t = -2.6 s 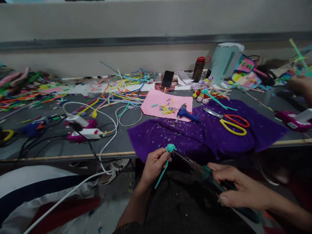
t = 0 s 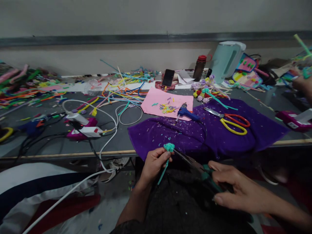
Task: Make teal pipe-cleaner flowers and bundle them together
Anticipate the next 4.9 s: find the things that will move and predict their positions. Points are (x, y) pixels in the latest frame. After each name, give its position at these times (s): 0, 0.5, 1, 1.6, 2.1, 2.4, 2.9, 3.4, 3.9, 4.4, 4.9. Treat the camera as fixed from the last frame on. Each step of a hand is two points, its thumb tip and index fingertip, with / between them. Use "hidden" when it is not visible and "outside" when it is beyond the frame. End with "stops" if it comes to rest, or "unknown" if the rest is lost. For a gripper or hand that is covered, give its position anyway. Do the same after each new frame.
teal pipe-cleaner flower: (169, 148) (170, 148) (172, 150) (173, 152) (161, 145) (165, 140) (164, 141) (168, 144) (170, 145) stops
green-handled long-nose pliers: (206, 173) (205, 173) (208, 174) (210, 169) (210, 175) (189, 149) (202, 162) (207, 174) (206, 175) stops
left hand: (170, 152)/(172, 156) (172, 153)/(172, 160) (171, 155)/(171, 162) (172, 156)/(172, 163) (164, 150)/(166, 151) (168, 145)/(172, 146) (165, 145)/(170, 145) (167, 149)/(172, 150) (169, 150)/(173, 155) (170, 151)/(171, 159) (170, 151)/(169, 162)
right hand: (216, 200)/(226, 197) (216, 200)/(224, 197) (221, 195)/(228, 198) (226, 184)/(231, 189) (238, 209)/(227, 201) (193, 173)/(188, 166) (209, 193)/(207, 184) (220, 206)/(215, 195) (219, 205)/(213, 194) stops

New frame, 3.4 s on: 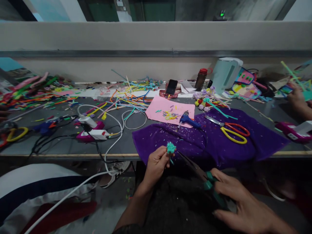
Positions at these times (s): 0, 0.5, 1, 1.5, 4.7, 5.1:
teal pipe-cleaner flower: (171, 148) (172, 150) (172, 150) (173, 150) (170, 156) (170, 155)
left hand: (170, 153)/(175, 154) (172, 154)/(175, 159) (172, 155)/(173, 163) (172, 155)/(171, 166) (171, 161)/(168, 161) (171, 160)/(168, 159)

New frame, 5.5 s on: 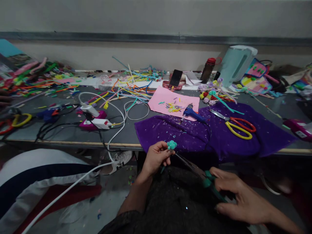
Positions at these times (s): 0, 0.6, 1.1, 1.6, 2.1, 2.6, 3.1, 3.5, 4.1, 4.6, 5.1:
teal pipe-cleaner flower: (172, 146) (180, 143) (179, 143) (178, 143) (175, 142) (173, 143) (172, 144) (172, 144) (168, 143) stops
green-handled long-nose pliers: (207, 179) (190, 142) (187, 143) (187, 143) (184, 143) (184, 143) (182, 144) (183, 144) (186, 144) (202, 160) (199, 172)
left hand: (174, 151)/(171, 151) (184, 149)/(181, 148) (185, 149)/(182, 149) (183, 148)/(180, 148) (180, 147)/(180, 148) (178, 148)/(179, 147) (178, 149)/(178, 149) (177, 150)/(178, 149) (173, 148)/(173, 147) (168, 147)/(167, 149) (168, 147)/(165, 148)
right hand: (219, 209)/(222, 202) (191, 164)/(188, 158) (187, 164)/(183, 159) (184, 160)/(181, 160) (179, 160)/(178, 160) (179, 160)/(177, 158) (178, 161)/(176, 161) (178, 161)/(175, 161) (184, 161)/(183, 161) (206, 186)/(204, 184) (203, 197)/(204, 196)

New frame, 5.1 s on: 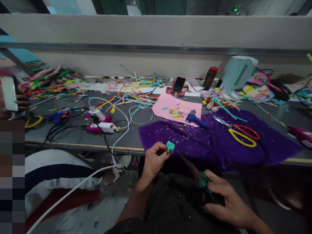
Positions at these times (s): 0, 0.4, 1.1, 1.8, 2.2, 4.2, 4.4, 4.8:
left hand: (171, 152)/(169, 153) (172, 151)/(169, 153) (171, 152)/(170, 154) (170, 152)/(171, 153) (170, 152)/(172, 152) (167, 151)/(170, 148) (167, 151)/(170, 148) (169, 150)/(172, 146)

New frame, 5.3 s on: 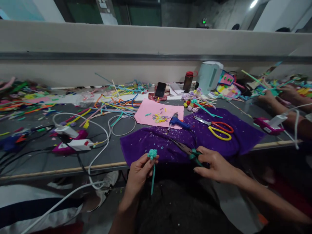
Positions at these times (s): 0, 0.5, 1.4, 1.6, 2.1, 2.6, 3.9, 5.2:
teal pipe-cleaner flower: (153, 155) (157, 142) (163, 121) (158, 101) (157, 105) (155, 108) (161, 108) (163, 110)
green-handled long-nose pliers: (193, 154) (202, 129) (196, 123) stops
left hand: (155, 160)/(158, 156) (159, 148)/(162, 145) (164, 125)/(170, 126) (160, 106)/(164, 107) (157, 107)/(162, 109) (156, 109)/(161, 112) (163, 111)/(165, 113) (163, 112)/(164, 116)
right hand: (197, 169)/(207, 170) (201, 136)/(207, 139) (173, 121)/(172, 123) (170, 109)/(170, 111) (173, 105)/(172, 110) (173, 107)/(173, 111) (165, 114)/(166, 118) (165, 115)/(165, 120)

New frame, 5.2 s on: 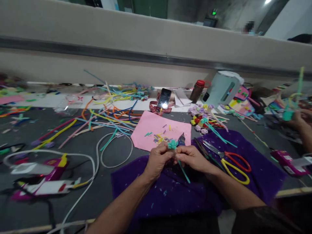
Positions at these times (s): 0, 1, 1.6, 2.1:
teal pipe-cleaner flower: (173, 145) (162, 133) stops
left hand: (173, 150)/(173, 154) (164, 139)/(166, 140) stops
right hand: (176, 156)/(175, 160) (210, 133)/(211, 137) (214, 127)/(213, 130) (212, 126)/(211, 128)

